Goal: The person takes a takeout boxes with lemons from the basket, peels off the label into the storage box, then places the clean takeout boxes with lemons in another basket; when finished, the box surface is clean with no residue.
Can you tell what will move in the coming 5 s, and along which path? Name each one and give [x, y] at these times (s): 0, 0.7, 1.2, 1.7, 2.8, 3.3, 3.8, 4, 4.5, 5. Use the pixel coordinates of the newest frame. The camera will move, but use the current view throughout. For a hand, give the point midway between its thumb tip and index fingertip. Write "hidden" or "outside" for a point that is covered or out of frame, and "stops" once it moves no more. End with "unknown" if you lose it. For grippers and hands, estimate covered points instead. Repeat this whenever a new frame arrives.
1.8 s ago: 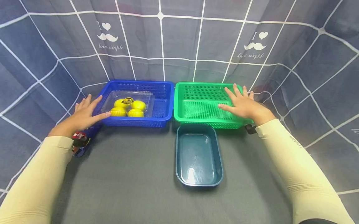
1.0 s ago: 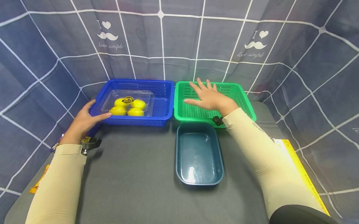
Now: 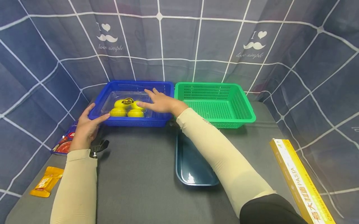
clear plastic box of lemons: [127, 105] [127, 105] [127, 105] [127, 106] [129, 105] [129, 103] [131, 99] [132, 98] [131, 96] [130, 102]
round yellow and black label sticker: [127, 101] [127, 101] [127, 101] [127, 101] [129, 100] [130, 97] [131, 93] [132, 92] [132, 89] [130, 94]
right hand: [139, 96] [136, 102] [138, 102] [140, 102] [142, 101] [143, 98] [147, 95] [148, 94] [151, 91] [152, 96]

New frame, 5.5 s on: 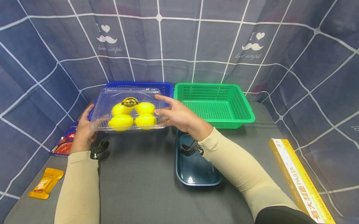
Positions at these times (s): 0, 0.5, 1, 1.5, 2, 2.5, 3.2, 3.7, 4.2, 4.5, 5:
clear plastic box of lemons: [131, 111] [132, 121] [132, 131] [134, 143] [136, 149] [139, 153] [137, 149] stops
round yellow and black label sticker: [130, 102] [131, 113] [130, 122] [133, 134] [135, 141] [136, 145] [136, 143] stops
left hand: [96, 110] [95, 110] [95, 110] [96, 110] [96, 110] [96, 110] [96, 110] [95, 110] [95, 109] [94, 109] [87, 111]
right hand: [153, 104] [155, 114] [156, 123] [159, 133] [160, 139] [160, 144] [157, 142] stops

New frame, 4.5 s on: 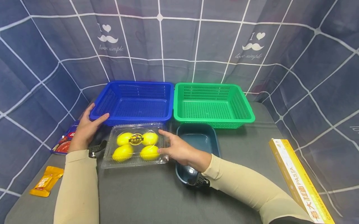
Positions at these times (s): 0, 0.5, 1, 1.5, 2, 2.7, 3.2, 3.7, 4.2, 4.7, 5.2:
left hand: [95, 109] [88, 110] [105, 137] [112, 141] stops
right hand: [156, 142] [155, 142] [155, 142] [156, 142] [155, 142] [155, 142] [158, 132] [146, 130] [135, 135] [137, 136] [139, 136]

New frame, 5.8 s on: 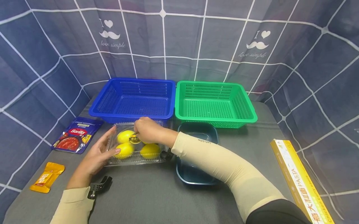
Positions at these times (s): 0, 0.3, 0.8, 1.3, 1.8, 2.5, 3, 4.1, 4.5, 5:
round yellow and black label sticker: [136, 138] [136, 138] [136, 138] [134, 138] [147, 135] [177, 135] [198, 143] [197, 153] stops
right hand: [137, 136] [138, 136] [133, 133] [130, 135] [145, 130] [177, 130] [198, 139] [196, 146] [198, 136] [211, 117]

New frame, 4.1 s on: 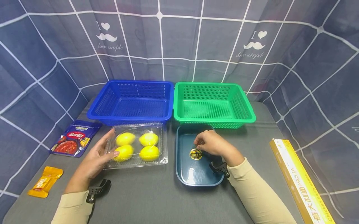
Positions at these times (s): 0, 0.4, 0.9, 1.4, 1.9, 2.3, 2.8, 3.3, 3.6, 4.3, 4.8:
right hand: [195, 147] [197, 137] [210, 118] [223, 121] [231, 120] [230, 117] stops

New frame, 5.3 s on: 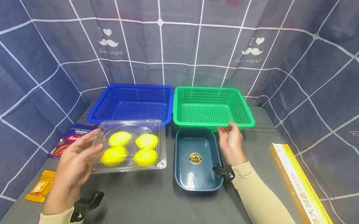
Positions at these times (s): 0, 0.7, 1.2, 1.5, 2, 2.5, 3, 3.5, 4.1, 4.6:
clear plastic box of lemons: [128, 146] [152, 124] [173, 114] [184, 105] [197, 100] [202, 101] [206, 106] [206, 109] [209, 112] [209, 112]
left hand: [96, 138] [122, 114] [146, 103] [158, 95] [174, 89] [181, 89] [189, 92] [188, 97] [191, 105] [192, 95]

